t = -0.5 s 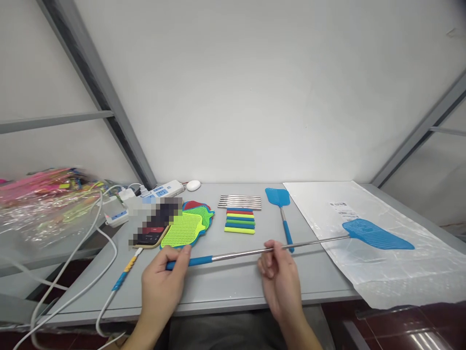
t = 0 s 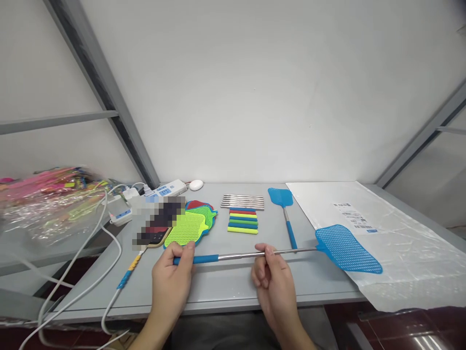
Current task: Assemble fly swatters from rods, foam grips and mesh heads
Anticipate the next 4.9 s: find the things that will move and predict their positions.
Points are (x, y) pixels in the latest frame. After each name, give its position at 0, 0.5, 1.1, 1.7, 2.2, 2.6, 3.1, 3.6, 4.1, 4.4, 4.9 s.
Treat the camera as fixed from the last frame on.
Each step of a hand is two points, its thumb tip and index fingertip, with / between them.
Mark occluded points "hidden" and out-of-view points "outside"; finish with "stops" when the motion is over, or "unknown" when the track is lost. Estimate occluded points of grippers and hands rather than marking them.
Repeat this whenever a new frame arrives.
blue telescopic fly swatter: (277, 253) (253, 255) (246, 247) (272, 252) (326, 196) (299, 209) (299, 211) (299, 211) (299, 210) (298, 210) (296, 215)
left hand: (192, 246)/(183, 265) (191, 248)/(183, 268) (187, 240)/(181, 253) (228, 265)/(222, 281) (301, 246)/(308, 250) (295, 231)/(301, 226) (302, 245)/(296, 224) (303, 247)/(296, 222) (305, 249)/(298, 222) (290, 242)/(291, 232) (235, 237)/(237, 231)
right hand: (267, 247)/(257, 248) (294, 245)/(276, 241) (282, 243)/(281, 249) (261, 251)/(257, 247) (316, 210)/(309, 211) (301, 219)/(301, 214) (301, 221)/(302, 217) (301, 222)/(301, 217) (303, 219)/(301, 217) (300, 211)/(296, 214) (252, 196)/(253, 192)

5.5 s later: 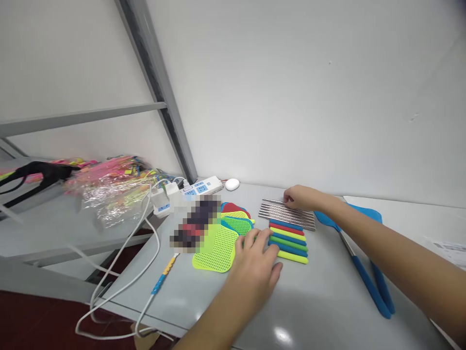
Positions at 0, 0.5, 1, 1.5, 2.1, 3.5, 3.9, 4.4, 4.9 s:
telescopic metal rod: (282, 203) (321, 190) (413, 289) (433, 328) (405, 328) hidden hidden hidden hidden
yellow-green foam grip: (291, 257) (297, 274) (299, 313) (297, 314) (296, 313) hidden hidden hidden (309, 311)
left hand: (276, 263)/(279, 257) (290, 286)/(287, 278) (294, 294)/(293, 293) (310, 315)/(308, 308) (314, 319)/(311, 310) (302, 308)/(317, 300) (303, 307)/(315, 305) (302, 304)/(312, 302) (307, 306)/(312, 303)
right hand: (285, 205)/(287, 203) (318, 182)/(319, 195) (424, 267)/(390, 272) (411, 317)/(384, 310) (371, 314)/(358, 327) (329, 266)/(330, 307) (311, 260)/(315, 295) (318, 259)/(318, 292) (332, 259)/(326, 285)

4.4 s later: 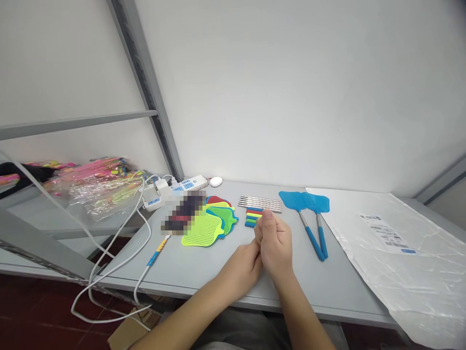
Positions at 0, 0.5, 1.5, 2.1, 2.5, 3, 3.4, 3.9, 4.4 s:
telescopic metal rod: hidden hidden (291, 226) (294, 228) (293, 231) (299, 226) (250, 241) (243, 243) (240, 243)
yellow-green foam grip: hidden (263, 250) (271, 244) (278, 247) (280, 250) (284, 250) hidden hidden hidden
left hand: (263, 255)/(271, 254) (266, 254)/(271, 253) (271, 256)/(272, 248) (269, 264)/(260, 276) (273, 270)/(263, 283) (277, 276)/(269, 278) (204, 234)/(208, 231) (214, 242)/(214, 226) (202, 239)/(218, 223)
right hand: (265, 212)/(267, 234) (274, 212)/(273, 231) (289, 221)/(276, 222) (296, 220)/(282, 223) (297, 221)/(282, 223) (301, 223)/(286, 223) (256, 245)/(249, 234) (250, 247)/(243, 238) (248, 248)/(239, 239)

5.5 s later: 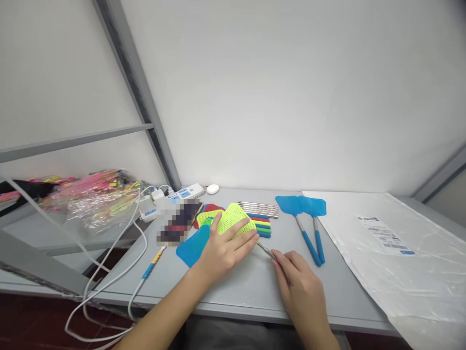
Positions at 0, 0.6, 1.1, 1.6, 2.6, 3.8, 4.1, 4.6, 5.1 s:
telescopic metal rod: (272, 256) (288, 249) (267, 253) (268, 253) (261, 255) (261, 250) (251, 251) (242, 239) (229, 238)
yellow-green foam grip: hidden hidden (275, 259) (275, 258) (266, 260) (332, 278) (320, 278) (338, 275) (334, 279)
yellow-green mesh swatter head: (234, 223) (252, 209) (220, 215) (219, 219) (216, 219) (180, 218) (156, 213) (137, 198) (109, 189)
left hand: (246, 241)/(265, 242) (259, 227)/(266, 223) (227, 219)/(240, 216) (231, 226)/(245, 224) (238, 234)/(251, 237) (235, 237)/(245, 237) (233, 240)/(244, 243) (219, 227)/(229, 227) (223, 230)/(235, 238)
right hand: (279, 262)/(272, 251) (291, 256)/(285, 242) (272, 263)/(269, 261) (273, 263)/(272, 268) (264, 261)/(262, 273) (278, 258)/(274, 264) (267, 258)/(264, 262) (285, 258)/(281, 261) (284, 259)/(277, 265)

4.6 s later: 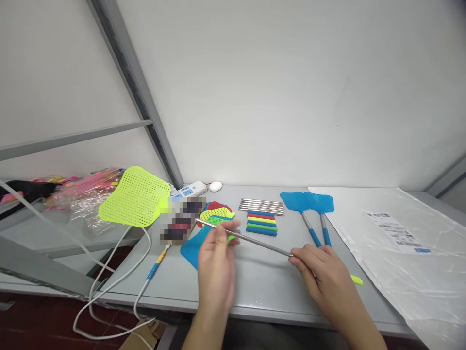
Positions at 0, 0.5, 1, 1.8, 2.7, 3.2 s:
telescopic metal rod: (248, 239) (234, 238) (217, 227) (196, 222) (236, 222) (223, 211)
yellow-green foam grip: (353, 278) (349, 281) (370, 280) (361, 269) hidden hidden
yellow-green mesh swatter head: (135, 198) (103, 189) (76, 172) (62, 161) (69, 159) (57, 139)
left hand: (224, 227)/(234, 227) (228, 230)/(241, 238) (185, 207)/(198, 214) (228, 226)/(243, 232) (297, 240)/(309, 246) (278, 229)/(291, 235)
right hand: (294, 258)/(290, 261) (293, 260)/(286, 265) (310, 261)/(304, 261) (305, 257)/(301, 258) (325, 264)/(323, 258) (318, 257)/(314, 253)

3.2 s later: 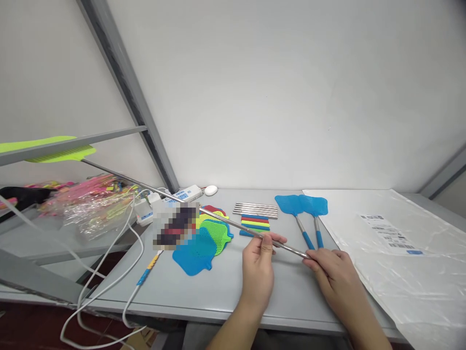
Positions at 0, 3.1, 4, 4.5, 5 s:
telescopic metal rod: (215, 216) (266, 237) (308, 253) (314, 257) (322, 271)
yellow-green foam grip: hidden hidden (458, 317) (457, 313) (433, 324)
yellow-green mesh swatter head: (47, 149) (110, 179) (144, 190) (164, 201) (210, 214)
left hand: (267, 234)/(281, 239) (176, 209)/(195, 210) (202, 208)/(213, 207) (185, 199)/(195, 193) (228, 219)/(243, 214)
right hand: (309, 261)/(306, 257) (345, 267)/(354, 272) (327, 261)/(327, 260) (328, 262)/(329, 260) (298, 260)/(298, 257)

